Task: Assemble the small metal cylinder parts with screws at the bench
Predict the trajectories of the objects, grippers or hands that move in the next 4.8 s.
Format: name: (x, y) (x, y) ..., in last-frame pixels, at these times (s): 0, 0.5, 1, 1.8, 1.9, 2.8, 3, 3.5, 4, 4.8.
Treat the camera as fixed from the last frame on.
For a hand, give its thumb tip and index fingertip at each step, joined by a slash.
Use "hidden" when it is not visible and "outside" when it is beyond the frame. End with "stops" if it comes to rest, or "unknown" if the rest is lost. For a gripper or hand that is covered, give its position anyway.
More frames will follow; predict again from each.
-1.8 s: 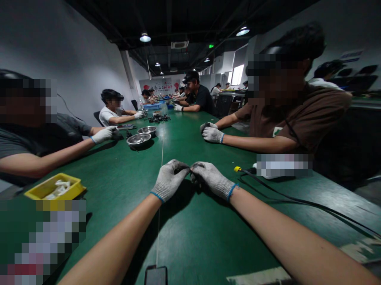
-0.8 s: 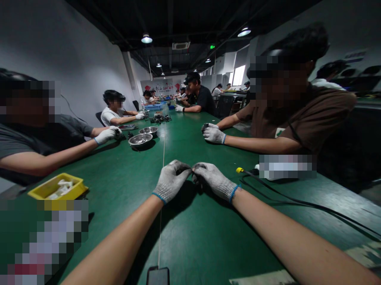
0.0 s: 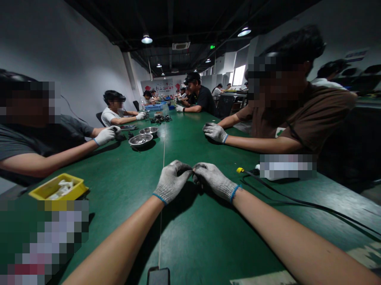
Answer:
small dark metal cylinder with silver rim: (196, 173) (200, 166) (196, 169) (195, 173) (194, 173) (195, 171) (196, 169) (198, 167) (199, 167) (200, 170)
left hand: (189, 171)/(192, 171) (185, 165)/(186, 165) (189, 167)/(190, 168) (192, 172)/(191, 174) (192, 172)/(192, 174) (185, 171)/(188, 167) (180, 173)/(185, 173) (185, 183)/(187, 183) (185, 181)/(187, 183) (184, 178)/(186, 180)
right hand: (192, 171)/(194, 176) (190, 168)/(193, 170) (193, 175)/(187, 167) (192, 181)/(184, 172) (192, 181)/(184, 173) (190, 178)/(186, 171) (189, 174)/(190, 169) (190, 172)/(191, 170) (190, 171)/(191, 167) (194, 176)/(192, 168)

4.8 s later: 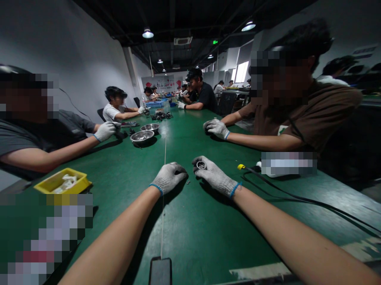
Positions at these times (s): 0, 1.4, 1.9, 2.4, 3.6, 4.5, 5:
small dark metal cylinder with silver rim: (201, 166) (195, 167) (195, 168) (194, 168) (195, 167) (193, 169) (146, 151)
left hand: (185, 174)/(187, 176) (192, 165)/(194, 165) (192, 167)/(192, 168) (191, 167)/(193, 166) (194, 173)/(196, 166) (195, 173)/(192, 167) (151, 150)/(146, 148)
right hand: (195, 173)/(193, 165) (195, 175)/(185, 166) (194, 176)/(184, 166) (194, 176)/(184, 166) (193, 175)/(188, 169) (194, 178)/(189, 158) (198, 173)/(192, 164)

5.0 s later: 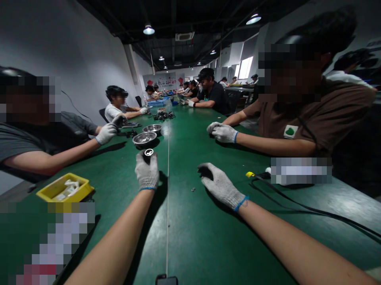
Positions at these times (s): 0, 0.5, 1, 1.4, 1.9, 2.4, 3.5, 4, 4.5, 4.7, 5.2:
small dark metal cylinder with silver rim: (148, 155) (157, 158) (186, 170) (186, 171) (189, 173) (187, 173) (192, 168) stops
left hand: (154, 154)/(149, 152) (161, 156)/(160, 156) (189, 172)/(188, 167) (190, 171)/(188, 170) (190, 170)/(186, 172) (190, 171)/(185, 173) unknown
right hand: (202, 178)/(197, 169) (197, 181)/(194, 175) (195, 181)/(191, 172) (193, 180)/(187, 173) (194, 183)/(189, 182) (191, 182)/(191, 185) (188, 177)/(191, 177) (188, 177)/(191, 178) (189, 178)/(190, 178) (191, 179)/(189, 177) (195, 180)/(191, 180)

